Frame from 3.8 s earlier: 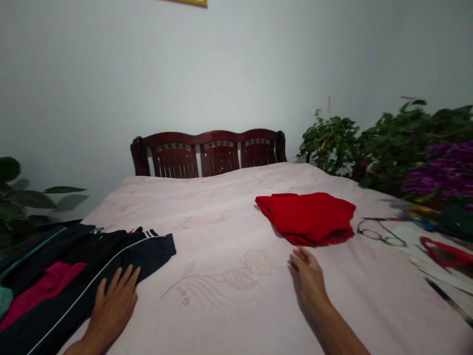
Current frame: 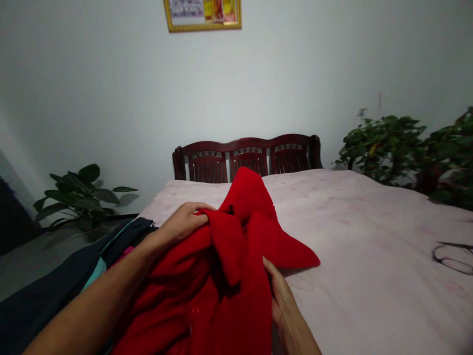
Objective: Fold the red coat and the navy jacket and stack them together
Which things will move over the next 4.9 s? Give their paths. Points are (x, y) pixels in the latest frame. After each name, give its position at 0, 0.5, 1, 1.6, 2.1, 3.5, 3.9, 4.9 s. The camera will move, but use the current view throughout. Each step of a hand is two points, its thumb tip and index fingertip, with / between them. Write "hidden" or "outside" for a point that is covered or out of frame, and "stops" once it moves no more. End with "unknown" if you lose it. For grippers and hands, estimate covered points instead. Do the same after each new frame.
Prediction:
red coat: (218, 276) (78, 286) (104, 299) (109, 290) stops
right hand: (259, 255)/(250, 254) (163, 290)/(159, 285) (276, 286)/(269, 283) (272, 289)/(263, 288) stops

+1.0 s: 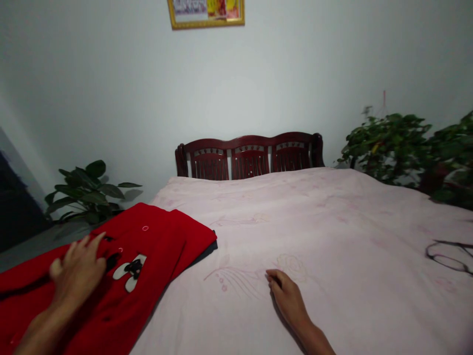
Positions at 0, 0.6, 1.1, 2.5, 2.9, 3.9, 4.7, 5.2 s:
left hand: (98, 248)/(102, 234) (220, 293)/(226, 278) (222, 293)/(229, 276) stops

